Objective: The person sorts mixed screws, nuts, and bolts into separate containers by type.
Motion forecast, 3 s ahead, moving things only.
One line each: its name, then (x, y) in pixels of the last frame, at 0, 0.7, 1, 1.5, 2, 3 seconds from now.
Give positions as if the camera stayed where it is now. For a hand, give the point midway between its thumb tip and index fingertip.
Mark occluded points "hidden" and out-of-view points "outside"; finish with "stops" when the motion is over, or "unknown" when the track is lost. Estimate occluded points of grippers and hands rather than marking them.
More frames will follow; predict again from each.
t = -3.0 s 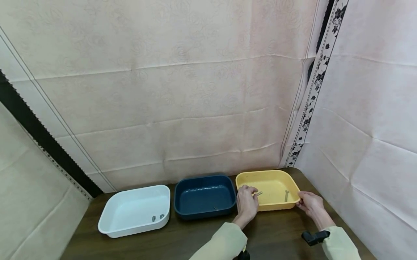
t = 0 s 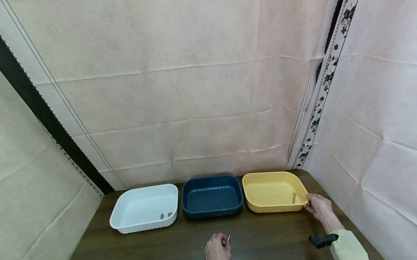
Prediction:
silver metal bolt: (228, 240) (233, 222) (236, 215) (247, 204) (254, 199) (263, 193)
left hand: (227, 242) (232, 225) (235, 217) (246, 204) (254, 200) (261, 194)

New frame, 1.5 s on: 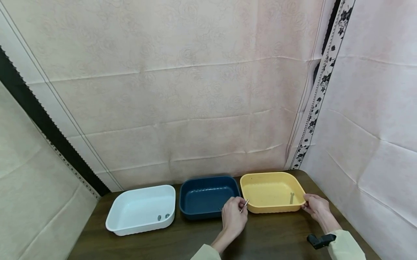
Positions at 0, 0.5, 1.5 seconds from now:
silver metal bolt: (245, 205) (252, 200) (261, 193)
left hand: (244, 205) (252, 200) (259, 195)

